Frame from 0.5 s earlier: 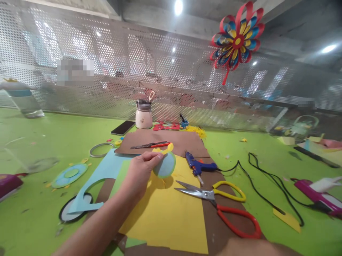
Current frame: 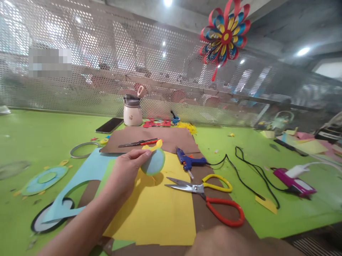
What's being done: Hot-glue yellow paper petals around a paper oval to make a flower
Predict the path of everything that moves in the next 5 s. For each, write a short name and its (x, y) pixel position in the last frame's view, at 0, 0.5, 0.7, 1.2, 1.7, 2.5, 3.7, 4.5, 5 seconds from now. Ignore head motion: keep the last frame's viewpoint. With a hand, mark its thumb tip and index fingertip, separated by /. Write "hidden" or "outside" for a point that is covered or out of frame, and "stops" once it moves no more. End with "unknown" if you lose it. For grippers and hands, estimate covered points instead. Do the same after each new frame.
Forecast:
blue-green paper oval with yellow petals: (153, 161) (152, 160) (152, 161) (157, 163) (160, 166) (161, 168) (164, 173) (160, 165) (163, 168)
left hand: (154, 151)/(153, 152) (151, 149)/(151, 150) (152, 150)/(152, 150) (156, 152)/(157, 154) (160, 155)/(163, 157) (162, 157)/(163, 159) (165, 161)/(167, 165) (160, 156)/(160, 157) (162, 157)/(164, 158)

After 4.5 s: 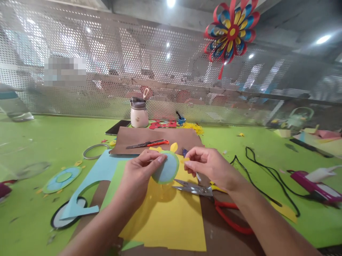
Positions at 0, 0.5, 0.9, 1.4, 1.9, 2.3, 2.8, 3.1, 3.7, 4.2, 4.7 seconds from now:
blue-green paper oval with yellow petals: (166, 167) (170, 170) (161, 167) (158, 165) (159, 165) (160, 164) (160, 165) (162, 164) (163, 165) stops
left hand: (166, 157)/(167, 158) (169, 158)/(171, 160) (164, 159)/(166, 154) (161, 159)/(164, 156) (163, 159)/(165, 154) stops
right hand: (185, 164)/(187, 165) (185, 167)/(185, 167) (186, 165)/(188, 168) (183, 160)/(184, 165) (182, 159)/(182, 162) (178, 159)/(177, 164) (177, 158)/(176, 161) (179, 158)/(178, 162) stops

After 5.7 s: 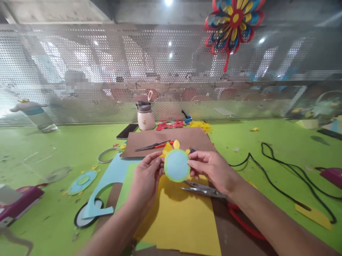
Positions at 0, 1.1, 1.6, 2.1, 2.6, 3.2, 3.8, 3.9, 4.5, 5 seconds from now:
left hand: (165, 157)/(163, 154) (175, 162)/(178, 159) (178, 164)/(180, 159) (177, 163)/(178, 161) (178, 165)/(180, 162) (177, 164)/(179, 162) (179, 165)/(179, 163) stops
right hand: (186, 163)/(185, 164) (188, 160)/(184, 159) (185, 161)/(185, 162) (185, 161)/(184, 161) (189, 155)/(187, 160) (191, 152)/(185, 161) (185, 160)/(184, 162) (184, 160)/(183, 162) (185, 157)/(181, 160) (181, 162)/(184, 165)

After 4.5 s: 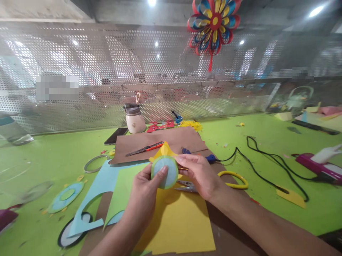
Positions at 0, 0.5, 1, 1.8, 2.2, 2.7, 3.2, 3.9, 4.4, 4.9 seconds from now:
blue-green paper oval with yellow petals: (165, 172) (166, 173) (165, 172) (159, 169) (158, 170) (169, 161) (177, 152) (185, 145) (173, 160) (167, 164)
left hand: (170, 166)/(169, 164) (172, 167)/(171, 165) (170, 167)/(169, 165) (163, 164)/(165, 163) (161, 164)/(164, 163) (162, 163)/(166, 164) (156, 159)/(159, 171) (129, 157)/(129, 160) unknown
right hand: (176, 159)/(172, 162) (172, 164)/(175, 166) (172, 165)/(174, 165) (178, 160)/(180, 154) (173, 158)/(174, 168) (175, 158)/(178, 164) (185, 150)/(186, 156) (191, 147)/(194, 149) (180, 159)/(184, 161) (176, 164)/(178, 166)

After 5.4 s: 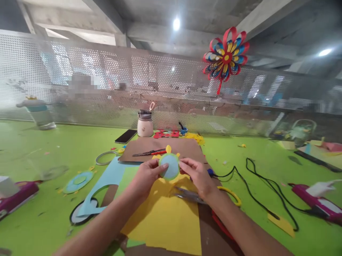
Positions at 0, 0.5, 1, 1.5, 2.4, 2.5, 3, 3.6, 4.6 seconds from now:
blue-green paper oval with yellow petals: (169, 166) (171, 172) (169, 173) (170, 174) stops
left hand: (170, 165)/(171, 165) (171, 170)/(170, 174) (169, 170)/(169, 172) (171, 172)/(169, 175) (171, 172)/(170, 174) (171, 172)/(169, 174) (173, 173)/(170, 172) (170, 171)/(168, 171) (170, 173)/(172, 168)

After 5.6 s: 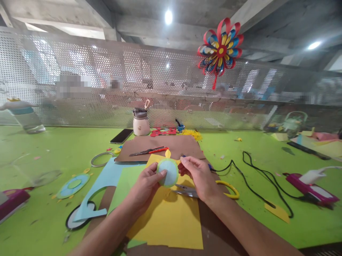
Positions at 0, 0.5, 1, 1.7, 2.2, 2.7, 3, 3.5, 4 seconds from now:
blue-green paper oval with yellow petals: (167, 173) (167, 173) (169, 172) (168, 173) (167, 175) (165, 178) stops
left hand: (168, 169)/(170, 165) (169, 170)/(170, 164) (169, 170)/(171, 166) (170, 171)/(169, 168) (170, 172)/(169, 170) (174, 173)/(173, 173) (171, 173)/(170, 172) (172, 174)/(170, 172) (172, 174)/(167, 170)
right hand: (181, 159)/(179, 166) (181, 160)/(180, 165) (179, 164)/(173, 166) (180, 161)/(174, 169) (175, 168)/(175, 174) (172, 171)/(175, 179) (172, 175)/(169, 174) (173, 170)/(174, 174) (174, 169)/(173, 173)

